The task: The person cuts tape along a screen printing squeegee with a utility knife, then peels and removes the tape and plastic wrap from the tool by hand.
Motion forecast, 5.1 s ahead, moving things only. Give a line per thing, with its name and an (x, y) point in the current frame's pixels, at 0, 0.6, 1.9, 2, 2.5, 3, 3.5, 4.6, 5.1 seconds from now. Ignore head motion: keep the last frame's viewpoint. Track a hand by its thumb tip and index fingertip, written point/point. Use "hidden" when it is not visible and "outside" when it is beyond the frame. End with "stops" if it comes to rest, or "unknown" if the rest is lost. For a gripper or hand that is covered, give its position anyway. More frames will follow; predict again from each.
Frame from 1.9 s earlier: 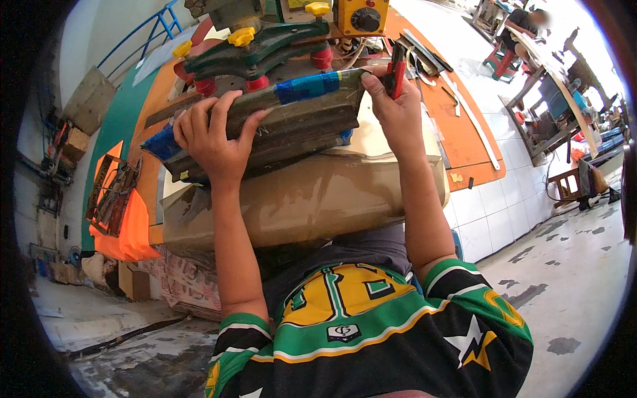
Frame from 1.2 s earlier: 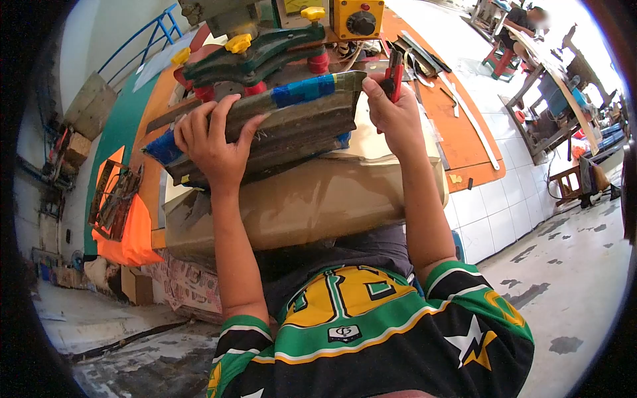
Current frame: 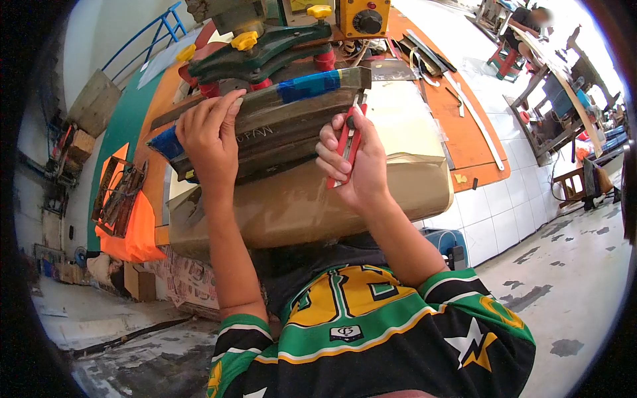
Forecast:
metal squeegee plate with blue tape: (267, 129) (268, 123) (255, 138) (256, 139) (304, 118) (359, 92) (360, 92) (354, 89) (354, 89)
red utility knife: (347, 144) (252, 185) (385, 84) (390, 86) (439, 65) (467, 58) (471, 65) (283, 95) (292, 109)
left hand: (238, 104)/(237, 92) (220, 103)/(230, 93) (169, 167)/(169, 160) (169, 166)/(170, 161) (206, 148)/(203, 145) (278, 106)/(275, 104) (277, 112)/(279, 110) (274, 114)/(271, 114) (273, 115)/(270, 115)
right hand: (361, 108)/(343, 123) (243, 150)/(241, 175) (361, 83)/(366, 99) (363, 85)/(367, 98) (417, 56)/(419, 75) (449, 49)/(445, 58) (457, 51)/(453, 54) (297, 115)/(285, 80) (300, 125)/(290, 89)

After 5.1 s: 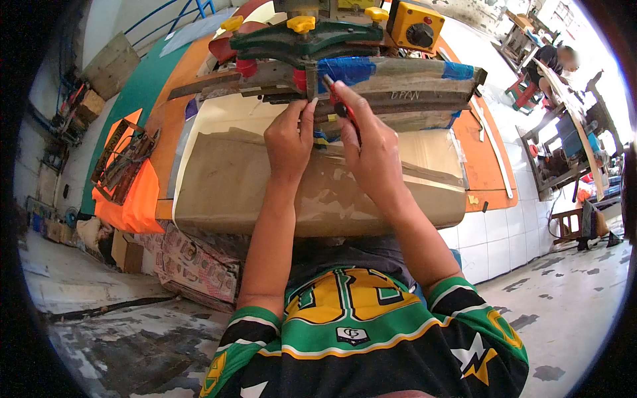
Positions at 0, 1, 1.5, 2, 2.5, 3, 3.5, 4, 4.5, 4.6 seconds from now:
red utility knife: (339, 102) (339, 125) (342, 116) (334, 88) (332, 112) (355, 98) (342, 90) (339, 93) (352, 99) (363, 95)
left hand: (312, 105)/(307, 105) (305, 103)/(305, 108) (296, 101)/(300, 100) (305, 101)/(303, 101) (301, 100)/(302, 102) (313, 103)/(307, 98) (304, 102)/(304, 99) (303, 102)/(303, 100) (300, 99)/(301, 100) (299, 98)/(302, 101)
right hand: (343, 120)/(343, 82) (337, 134)/(336, 103) (348, 133)/(334, 129) (337, 104)/(344, 94) (335, 130)/(341, 114) (353, 114)/(358, 98) (338, 105)/(341, 69) (339, 106)/(338, 71) (347, 113)/(356, 81) (351, 108)/(362, 85)

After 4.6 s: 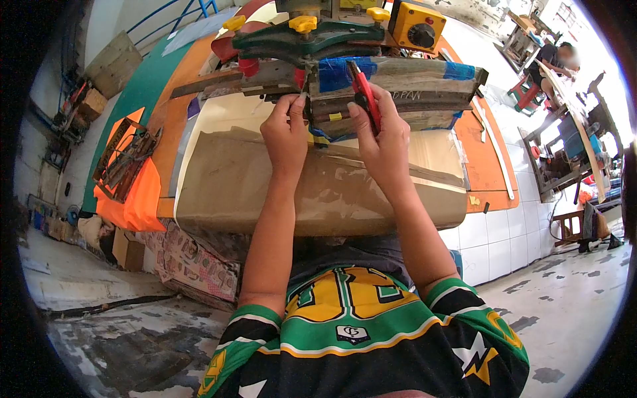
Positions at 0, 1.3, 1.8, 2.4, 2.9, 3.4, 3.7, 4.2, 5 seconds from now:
metal squeegee plate with blue tape: (400, 96) (422, 108) (421, 107) (420, 109) (418, 104) (399, 106) (401, 105) (402, 106) (391, 111)
red utility knife: (364, 95) (370, 77) (368, 75) (371, 78) (384, 80) (477, 121) (487, 136) (480, 141) (479, 142)
left hand: (300, 98)/(303, 100) (333, 89)/(312, 91) (313, 90)/(308, 88) (303, 87)/(306, 91) (318, 100)/(317, 100) (318, 100)/(315, 98) (316, 100)/(315, 95) (314, 103)/(311, 96) (266, 96)/(274, 98)
right hand: (352, 108)/(363, 85) (349, 87)/(352, 79) (347, 83)/(352, 76) (348, 90)/(356, 86) (360, 90)/(362, 81) (455, 116)/(462, 119) (473, 139)/(480, 144) (472, 142)/(487, 138) (502, 100)/(487, 99)

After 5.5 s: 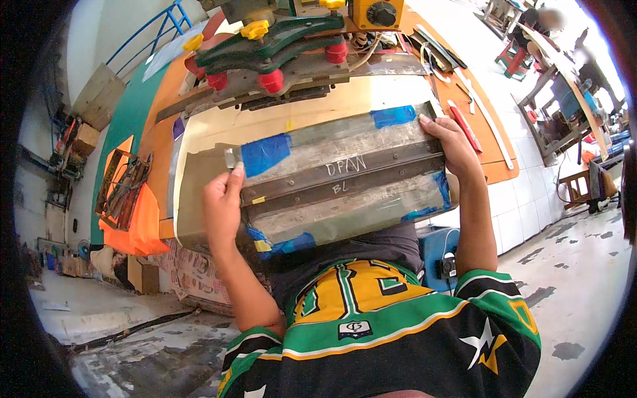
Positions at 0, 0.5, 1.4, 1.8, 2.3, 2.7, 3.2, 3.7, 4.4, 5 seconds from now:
metal squeegee plate with blue tape: (340, 177) (355, 161) (354, 142) (358, 139) (356, 145) (352, 147) (353, 147) (354, 149) (352, 147) (309, 103)
tinted clear plastic sheet: (199, 189) (199, 189) (284, 211) (301, 221) (180, 305) (90, 178) (103, 124) (138, 136) (132, 141) (132, 141)
left hand: (236, 165)/(240, 185) (253, 155)/(258, 147) (254, 176)/(237, 153) (248, 216)/(235, 219) (59, 275)/(67, 264) unknown
right hand: (424, 117)/(421, 132) (431, 114)/(428, 119) (431, 104)/(423, 111) (431, 102)/(424, 111) (431, 107)/(424, 110) (428, 106)/(425, 112) (428, 107)/(423, 110) (425, 111)/(417, 104) (437, 110)/(428, 95) (416, 68)/(411, 48)

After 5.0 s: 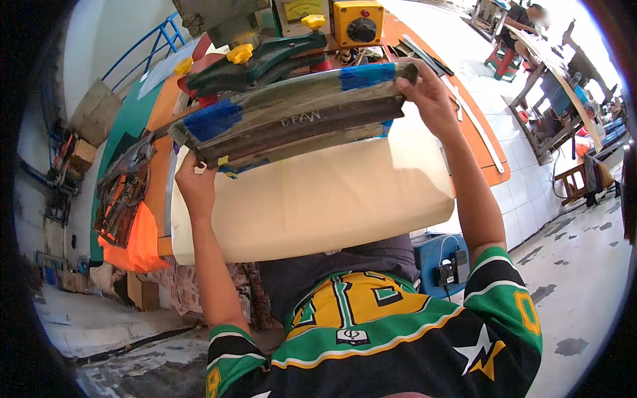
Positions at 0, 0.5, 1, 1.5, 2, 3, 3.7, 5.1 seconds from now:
left hand: (215, 159)/(210, 147) (223, 158)/(219, 150) (223, 161)/(220, 152) (224, 161)/(220, 155) (223, 160)/(219, 155) (223, 160)/(210, 148) (215, 172)/(191, 145) (202, 160)/(210, 159)
right hand: (399, 81)/(393, 61) (380, 84)/(388, 45) (343, 95)/(334, 73) (355, 76)/(361, 70) (387, 63)/(396, 70) (387, 59)/(402, 75) (381, 61)/(392, 69) (395, 56)/(405, 73)

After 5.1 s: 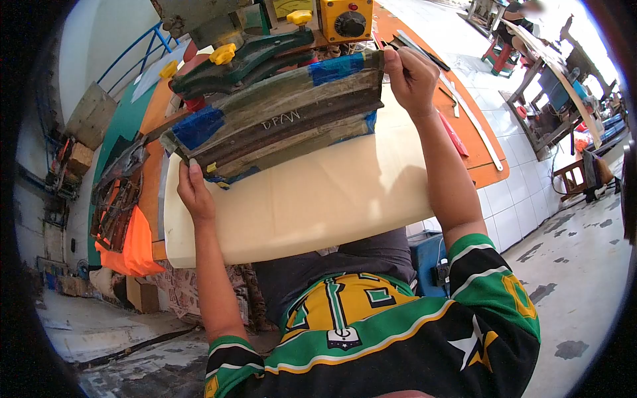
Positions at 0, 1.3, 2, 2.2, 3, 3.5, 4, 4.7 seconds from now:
right hand: (385, 51)/(397, 69) (384, 67)/(383, 69) (361, 105)/(365, 94) (355, 101)/(365, 94) (361, 96)/(367, 93) (359, 98)/(364, 92) (361, 92)/(367, 88) (357, 92)/(359, 86)

